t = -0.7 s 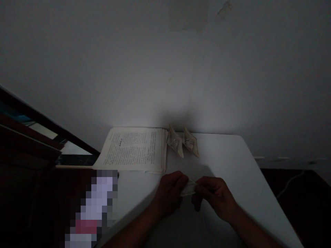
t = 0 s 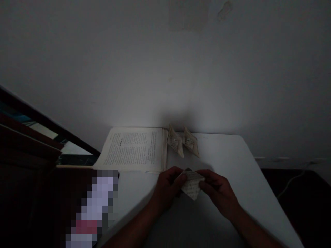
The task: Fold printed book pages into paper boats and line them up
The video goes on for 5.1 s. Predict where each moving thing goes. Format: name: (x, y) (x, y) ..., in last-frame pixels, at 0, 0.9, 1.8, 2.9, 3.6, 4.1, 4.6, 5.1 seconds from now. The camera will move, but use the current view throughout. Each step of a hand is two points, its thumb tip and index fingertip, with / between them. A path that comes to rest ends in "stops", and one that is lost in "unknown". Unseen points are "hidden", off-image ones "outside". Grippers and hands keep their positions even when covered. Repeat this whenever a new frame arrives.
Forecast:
folded printed paper boat: (191, 184) (190, 177) (191, 182) (193, 195) (194, 196) (191, 188) (193, 182) (191, 179)
left hand: (187, 175)/(187, 181) (185, 174)/(185, 182) (185, 175)/(182, 185) (191, 181)/(188, 190) (190, 180)/(187, 189) (185, 175)/(185, 170) (190, 198)/(192, 184) (183, 190)/(189, 187)
right hand: (199, 183)/(195, 176) (198, 180)/(194, 180) (195, 190)/(192, 191) (195, 183)/(196, 191) (196, 181)/(196, 189) (197, 179)/(195, 176) (200, 177)/(195, 173) (201, 186)/(193, 176)

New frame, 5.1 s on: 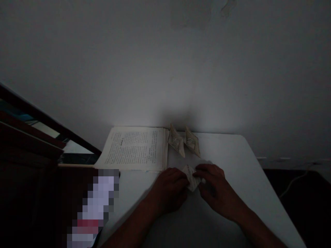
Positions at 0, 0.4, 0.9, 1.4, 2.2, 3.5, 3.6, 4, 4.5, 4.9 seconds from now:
left hand: (184, 190)/(190, 187) (183, 186)/(186, 186) (186, 180)/(185, 184) (184, 179)/(184, 182) (183, 177)/(180, 181) (187, 181)/(182, 174) (189, 184)/(182, 167) (179, 187)/(187, 185) (181, 188)/(182, 187) (186, 184)/(183, 187)
right hand: (202, 186)/(194, 176) (197, 184)/(193, 181) (193, 181)/(193, 180) (193, 178)/(193, 180) (193, 176)/(196, 180) (201, 179)/(201, 164) (198, 180)/(198, 166) (195, 183)/(191, 169) (195, 189)/(193, 189) (192, 185)/(194, 190)

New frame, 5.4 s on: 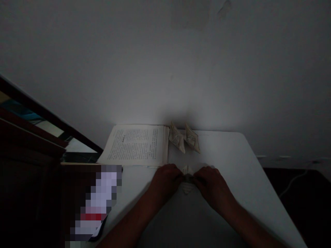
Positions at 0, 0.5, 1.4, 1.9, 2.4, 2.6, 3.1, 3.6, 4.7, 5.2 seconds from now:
folded printed paper boat: (187, 178) (188, 179) (190, 180) (190, 188) (191, 189) (191, 187) (194, 180) (196, 176) (191, 166) (187, 171)
left hand: (182, 177)/(183, 180) (187, 193)/(185, 184) (186, 185)/(184, 172) (190, 177)/(190, 182) (187, 174)/(185, 179) (186, 172)/(185, 178) (181, 169)/(180, 173) (181, 171)/(179, 169) (171, 162)/(160, 158) (168, 167)/(167, 164)
right hand: (193, 179)/(194, 182) (193, 191)/(192, 184) (193, 180)/(192, 172) (193, 179)/(194, 185) (195, 177)/(198, 183) (197, 175)/(200, 181) (205, 169)/(204, 173) (211, 165)/(210, 169) (212, 162)/(210, 166) (202, 167)/(205, 171)

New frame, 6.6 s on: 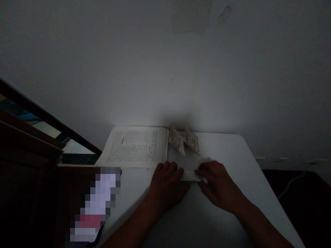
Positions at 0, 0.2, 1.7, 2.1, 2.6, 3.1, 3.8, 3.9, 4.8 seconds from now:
folded printed paper boat: (188, 176) (189, 178) (198, 181) (198, 184) (199, 186) (200, 187) (197, 191) (198, 192) (197, 199)
left hand: (187, 187)/(183, 174) (182, 180)/(184, 179) (200, 183)/(198, 183) (200, 185)/(199, 186) (200, 184)/(196, 191) (200, 182)/(195, 194) (197, 179)/(191, 191) (198, 179)/(191, 190) (196, 176)/(190, 187)
right hand: (203, 183)/(195, 173) (203, 180)/(197, 174) (198, 184)/(204, 196) (199, 187)/(206, 200) (200, 188)/(205, 200) (201, 189)/(207, 202) (200, 190)/(208, 206) (200, 189)/(209, 207) (199, 186)/(204, 201)

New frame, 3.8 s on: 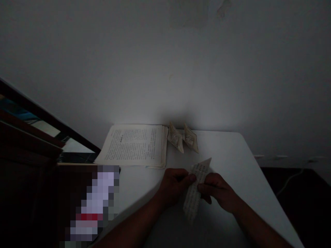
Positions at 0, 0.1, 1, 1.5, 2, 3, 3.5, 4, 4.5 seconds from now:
folded printed paper boat: (195, 188) (196, 189) (195, 196) (195, 199) (197, 203) (196, 205) (195, 195) (197, 185) (198, 181)
left hand: (196, 177)/(190, 188) (196, 177)/(190, 187) (194, 174)/(188, 184) (193, 172)/(191, 181) (194, 174)/(190, 184) (195, 176)/(196, 184) (193, 173)/(193, 184) (195, 174)/(189, 186) (195, 175)/(186, 187)
right hand: (198, 187)/(206, 203) (198, 186)/(207, 203) (197, 183)/(202, 198) (196, 186)/(206, 201) (199, 178)/(203, 190) (198, 176)/(204, 189) (199, 176)/(202, 187) (196, 180)/(202, 192) (198, 178)/(205, 193)

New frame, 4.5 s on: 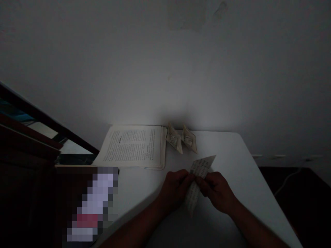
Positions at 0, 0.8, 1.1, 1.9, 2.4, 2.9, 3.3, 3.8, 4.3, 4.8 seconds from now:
folded printed paper boat: (197, 181) (199, 178) (201, 176) (203, 170) (207, 165) (208, 165) (206, 166) (202, 169) (200, 173) (199, 174)
left hand: (194, 176)/(185, 188) (194, 176)/(192, 187) (196, 176)/(201, 188) (197, 178)/(197, 187) (196, 180)/(199, 185) (195, 175)/(195, 184) (192, 173)/(193, 183) (191, 172)/(194, 181) (192, 173)/(195, 184) (194, 174)/(197, 186)
right hand: (196, 179)/(204, 194) (199, 175)/(206, 190) (201, 175)/(206, 188) (202, 170)/(204, 182) (207, 167)/(208, 179) (208, 168)/(208, 178) (202, 170)/(205, 181) (198, 174)/(203, 186) (197, 177)/(203, 190) (196, 179)/(202, 191)

